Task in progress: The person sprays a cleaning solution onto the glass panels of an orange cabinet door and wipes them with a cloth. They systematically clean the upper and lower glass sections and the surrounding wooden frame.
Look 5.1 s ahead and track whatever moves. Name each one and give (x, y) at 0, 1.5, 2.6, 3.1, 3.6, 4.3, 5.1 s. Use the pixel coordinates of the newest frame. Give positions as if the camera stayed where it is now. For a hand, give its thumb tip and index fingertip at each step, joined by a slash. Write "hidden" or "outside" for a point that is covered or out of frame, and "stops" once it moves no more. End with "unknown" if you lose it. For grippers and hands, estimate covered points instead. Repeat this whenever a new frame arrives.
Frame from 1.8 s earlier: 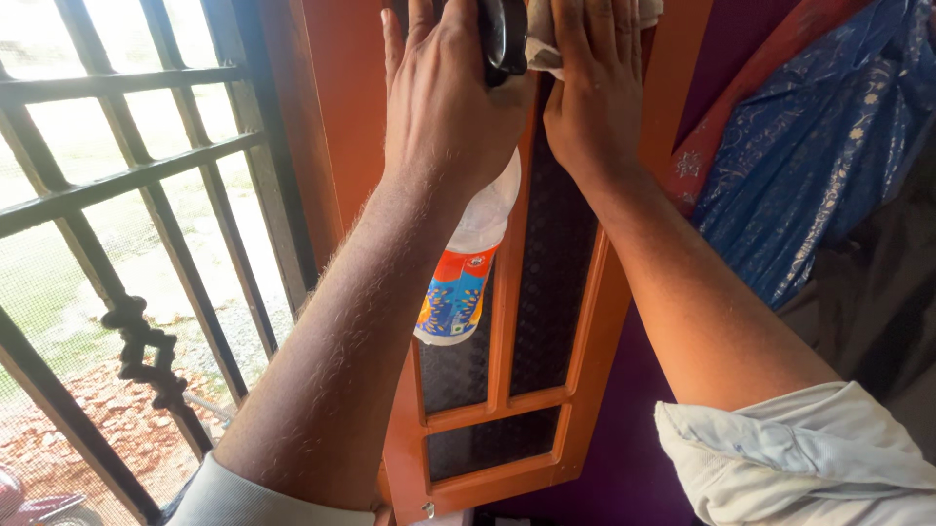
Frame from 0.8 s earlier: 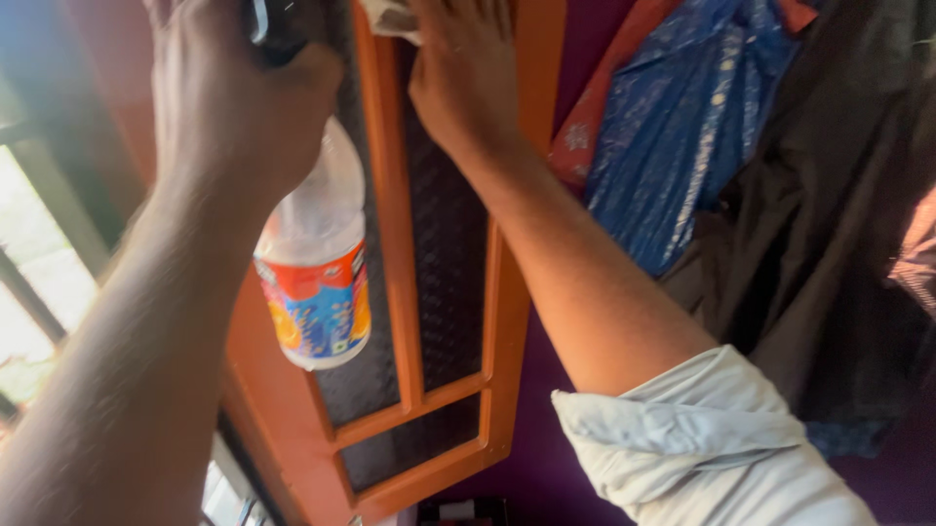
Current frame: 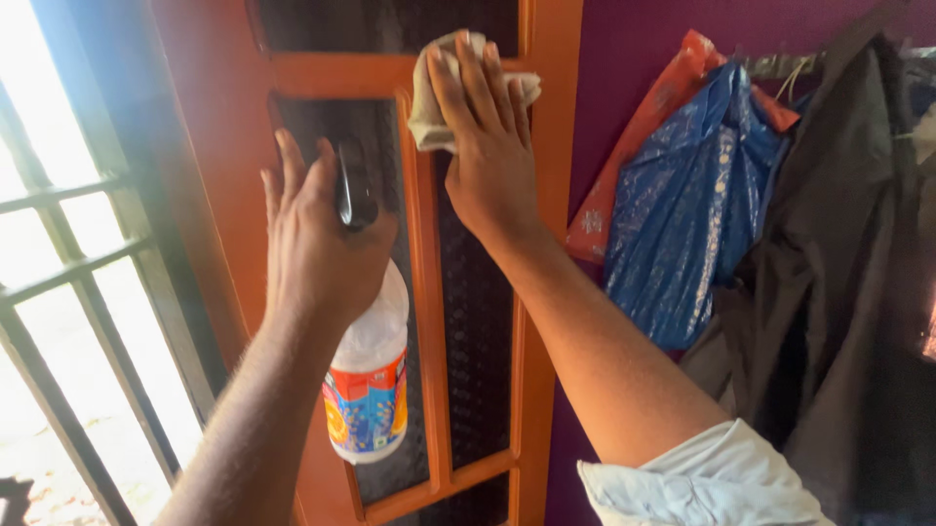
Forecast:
clear spray bottle with black nozzle: (369, 329) (363, 323) (343, 315) (356, 336) (352, 347) (361, 359) (349, 358)
left hand: (378, 209)/(323, 144) (363, 211)/(333, 156) (346, 193)/(314, 117) (381, 206)/(361, 125) (364, 226)/(343, 157) (356, 242)/(339, 186) (336, 236)/(318, 231)

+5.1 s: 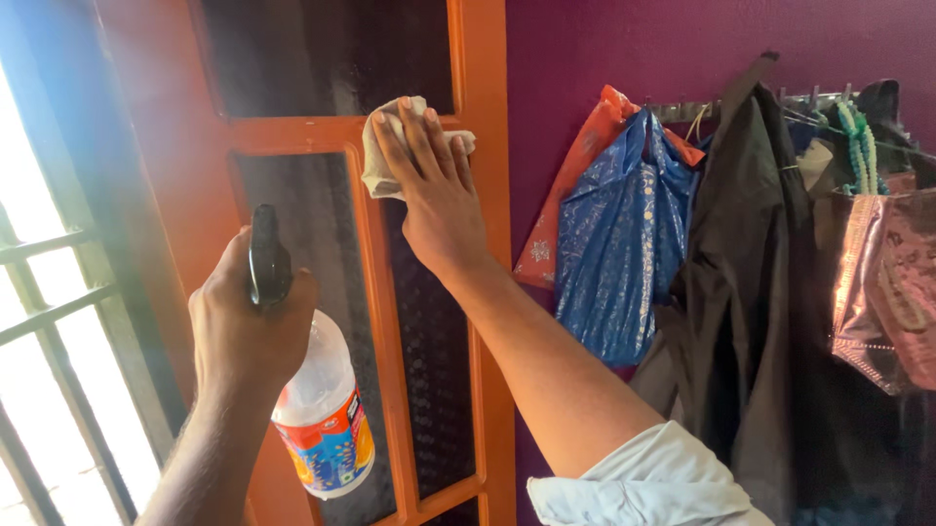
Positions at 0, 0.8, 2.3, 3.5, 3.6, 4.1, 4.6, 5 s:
clear spray bottle with black nozzle: (314, 380) (317, 382) (357, 334) (355, 339) (355, 339) (360, 345) (370, 349) (371, 377)
off-white cleaning cloth: (411, 148) (409, 140) (428, 197) (429, 202) (429, 203) (428, 205) (430, 226) (431, 239)
left hand: (297, 272)/(280, 268) (314, 281)/(302, 242) (327, 278)/(316, 241) (322, 285)/(311, 246) (323, 283)/(317, 255) (334, 293)/(325, 258) (340, 299)/(329, 262) (350, 318)/(329, 292)
right hand: (407, 184)/(381, 117) (404, 185)/(380, 119) (416, 235)/(405, 182) (421, 239)/(407, 186) (424, 235)/(407, 183) (423, 241)/(409, 184) (425, 262)/(412, 204) (425, 270)/(414, 218)

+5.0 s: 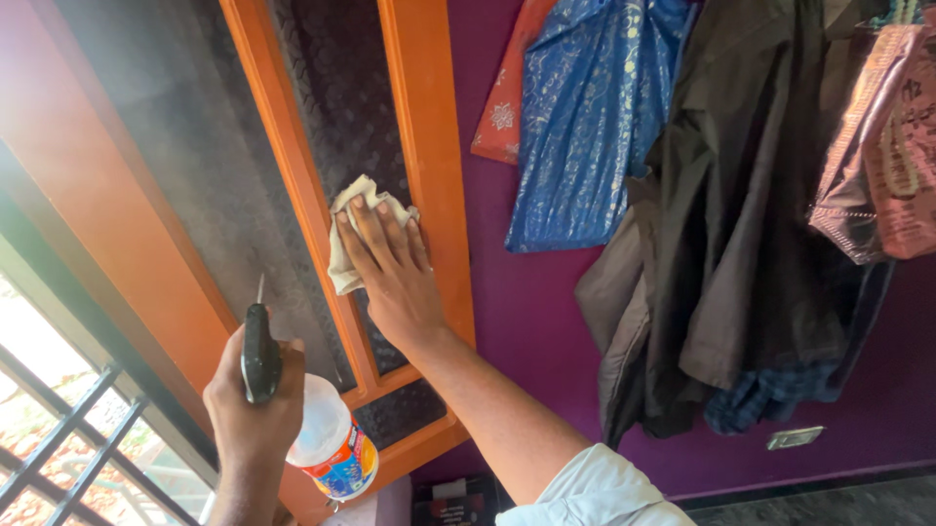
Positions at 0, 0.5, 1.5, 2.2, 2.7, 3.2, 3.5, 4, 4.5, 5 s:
clear spray bottle with black nozzle: (317, 424) (344, 439) (380, 500) outside outside outside outside hidden hidden hidden
off-white cleaning cloth: (369, 234) (377, 254) (387, 283) (384, 289) (376, 278) (358, 238) (337, 195) (335, 200) (332, 202) (336, 143)
left hand: (292, 346)/(265, 318) (330, 377)/(314, 335) (378, 427)/(361, 403) (331, 510)/(290, 483) outside/(252, 520) (209, 471)/(128, 436) (247, 305)/(174, 252) (267, 281)/(205, 231) (272, 269)/(216, 216) (269, 233)/(200, 170)
right hand: (368, 265)/(345, 217) (379, 280)/(354, 236) (401, 310)/(367, 270) (386, 317)/(365, 276) (374, 305)/(356, 267) (344, 276)/(340, 227) (317, 233)/(320, 181) (329, 238)/(308, 187) (322, 234)/(302, 189) (355, 180)/(326, 133)

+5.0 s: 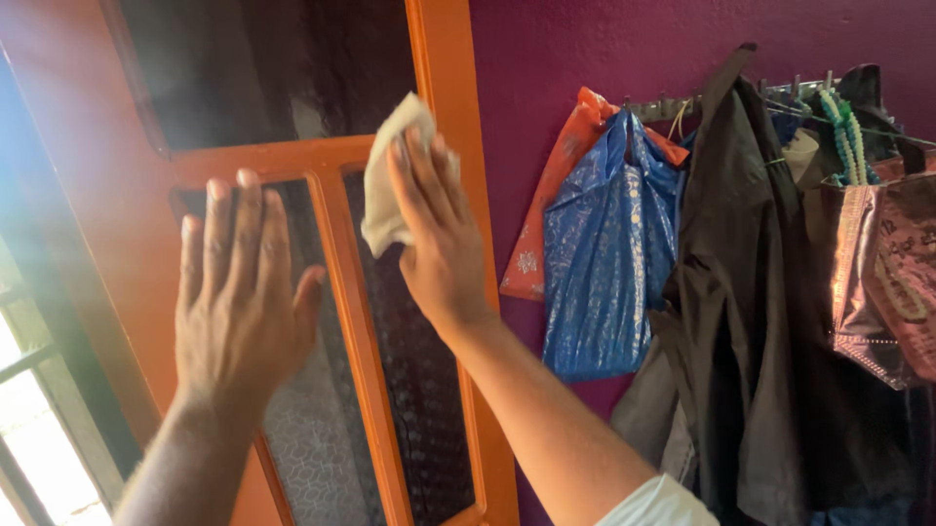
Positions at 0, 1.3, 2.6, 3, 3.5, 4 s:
off-white cleaning cloth: (404, 172) (396, 138) (373, 81) (364, 112) (327, 99) (333, 68)
left hand: (319, 272)/(264, 197) (306, 259)/(268, 191) (312, 255)/(269, 194) stops
right hand: (414, 221)/(399, 151) (391, 169)/(377, 121) (347, 114)/(350, 45) (356, 164)/(334, 107) (332, 156)/(284, 99) (288, 107)/(297, 32)

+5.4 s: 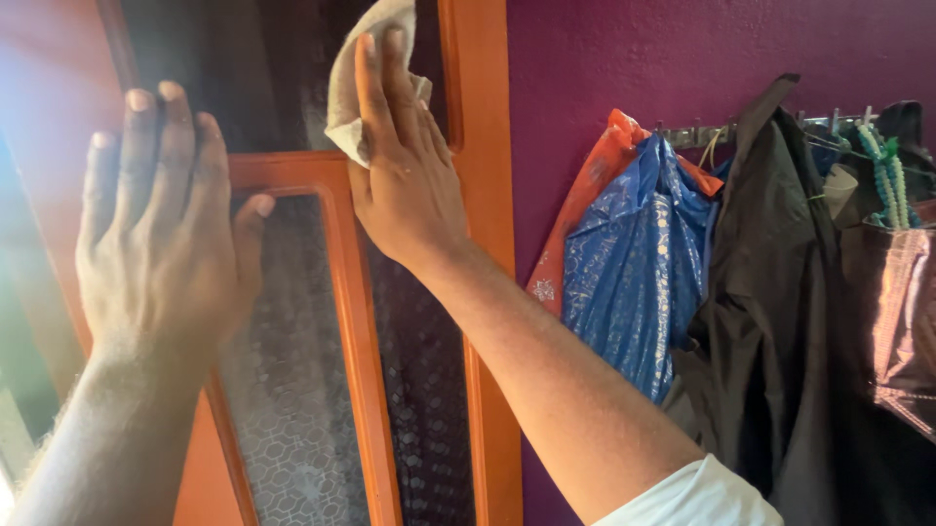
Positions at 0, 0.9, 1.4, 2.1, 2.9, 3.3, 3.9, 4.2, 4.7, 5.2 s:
off-white cleaning cloth: (377, 80) outside (332, 68) (344, 70) (369, 37) (354, 54) (378, 4) outside outside (316, 59)
left hand: (268, 199)/(198, 118) (252, 198)/(193, 110) (246, 203)/(191, 118) (248, 205)/(191, 123) (246, 202)/(185, 117) (244, 203)/(186, 119) (254, 200)/(191, 116) (255, 204)/(193, 118) (255, 203)/(192, 119) (247, 206)/(188, 123)
right hand: (357, 139)/(371, 53) (393, 52)/outside (364, 104)/(348, 21) (380, 80)/(351, 16) (374, 69)/(362, 44) (363, 113)/(347, 44) (389, 76)/outside (296, 49)/outside (373, 34)/outside (328, 112)/(284, 38)

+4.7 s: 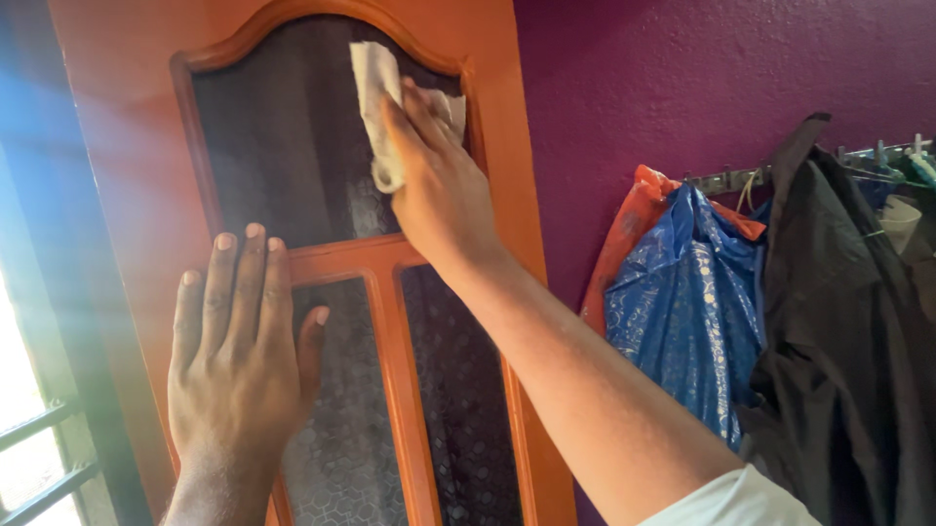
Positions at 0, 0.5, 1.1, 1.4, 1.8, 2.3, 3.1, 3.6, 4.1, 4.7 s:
off-white cleaning cloth: (401, 115) (367, 184) (381, 179) (423, 161) (359, 188) (405, 127) (329, 117) (379, 122) (344, 182) (338, 178)
left hand: (318, 311)/(270, 246) (311, 313)/(267, 249) (313, 312)/(268, 247) (311, 315)/(262, 248) (313, 306)/(247, 244) (310, 308)/(250, 244) (311, 302)/(241, 234) stops
right hand: (412, 157)/(387, 91) (377, 224)/(342, 173) (390, 219)/(360, 159) (443, 206)/(418, 137) (361, 234)/(332, 163) (410, 165)/(394, 87) (338, 176)/(313, 94) (386, 170)/(359, 88) (360, 242)/(324, 164) (358, 230)/(313, 156)

